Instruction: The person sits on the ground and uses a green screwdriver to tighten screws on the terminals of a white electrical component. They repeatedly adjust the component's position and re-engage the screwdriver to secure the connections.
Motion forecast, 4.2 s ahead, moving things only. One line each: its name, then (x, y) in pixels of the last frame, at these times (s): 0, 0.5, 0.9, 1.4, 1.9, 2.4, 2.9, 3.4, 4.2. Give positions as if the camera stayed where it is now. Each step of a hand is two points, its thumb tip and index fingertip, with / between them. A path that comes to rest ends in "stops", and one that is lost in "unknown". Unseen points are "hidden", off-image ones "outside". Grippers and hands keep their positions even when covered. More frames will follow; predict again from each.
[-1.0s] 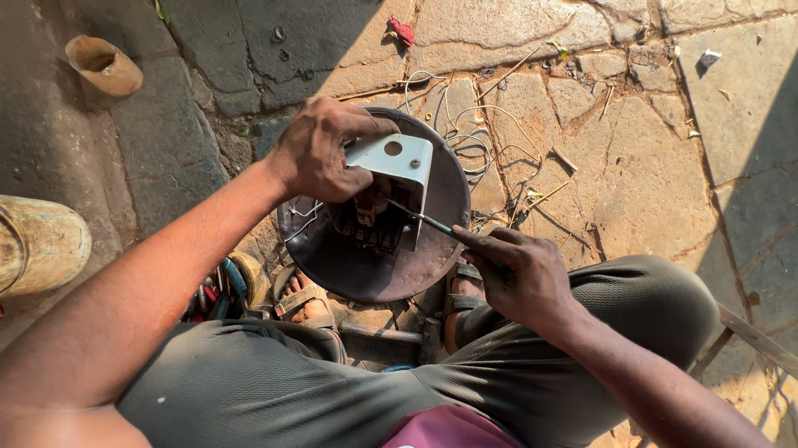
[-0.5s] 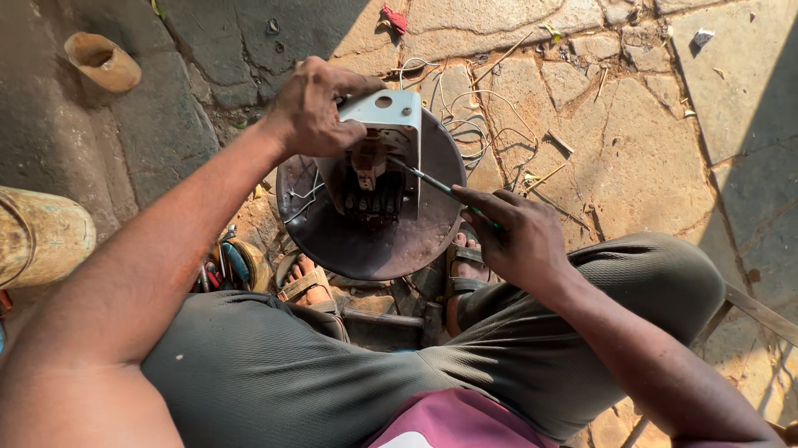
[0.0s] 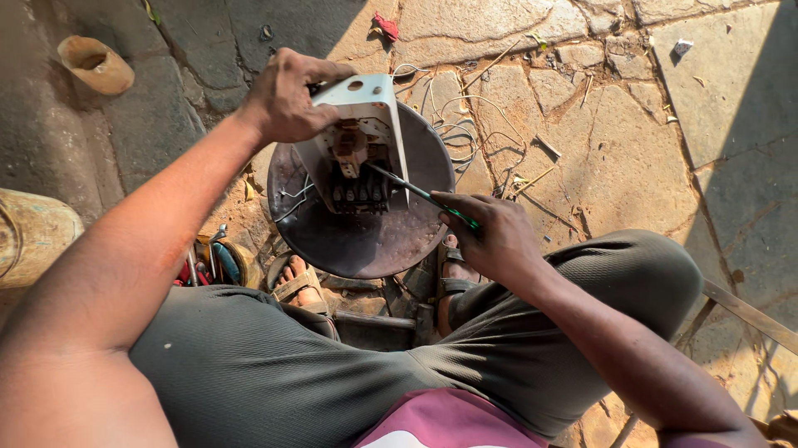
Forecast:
white metal electrical component: (355, 143) (347, 150) (355, 154) (359, 155) (353, 152) (340, 141) (346, 144) (348, 149) (335, 145)
green screwdriver: (426, 197) (400, 191) (413, 198) (422, 195) (417, 178) (406, 174) (410, 175) (408, 181) (388, 187)
left hand: (337, 104)/(350, 70) (324, 106)/(333, 81) (349, 108)/(355, 86) (358, 114)/(364, 89) (335, 110)/(345, 81) (317, 89)/(327, 72) (315, 91)/(332, 75) (331, 97)/(343, 80) (309, 90)/(323, 74)
right hand: (446, 219)/(433, 194) (431, 219)/(411, 185) (435, 215)/(426, 197) (457, 222)/(471, 214) (447, 201)/(458, 188) (423, 189)/(426, 166) (431, 189)/(431, 172) (438, 212)/(424, 169) (416, 210)/(402, 176)

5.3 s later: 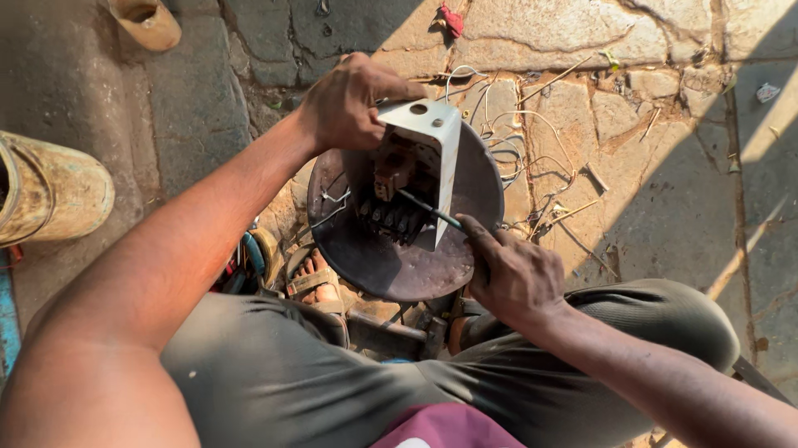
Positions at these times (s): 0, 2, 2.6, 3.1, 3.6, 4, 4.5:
white metal electrical component: (404, 171) hidden hidden (378, 143) (394, 151) (429, 181) (401, 184)
green screwdriver: (449, 219) (454, 177) (453, 184) (446, 198) (487, 194) (537, 197) (509, 243)
right hand: (472, 249)/(465, 214) (478, 197)/(484, 203) (467, 203)/(466, 197) (451, 220)/(442, 207) (502, 225)/(485, 198) (555, 222)/(546, 202) (533, 258)/(517, 237)

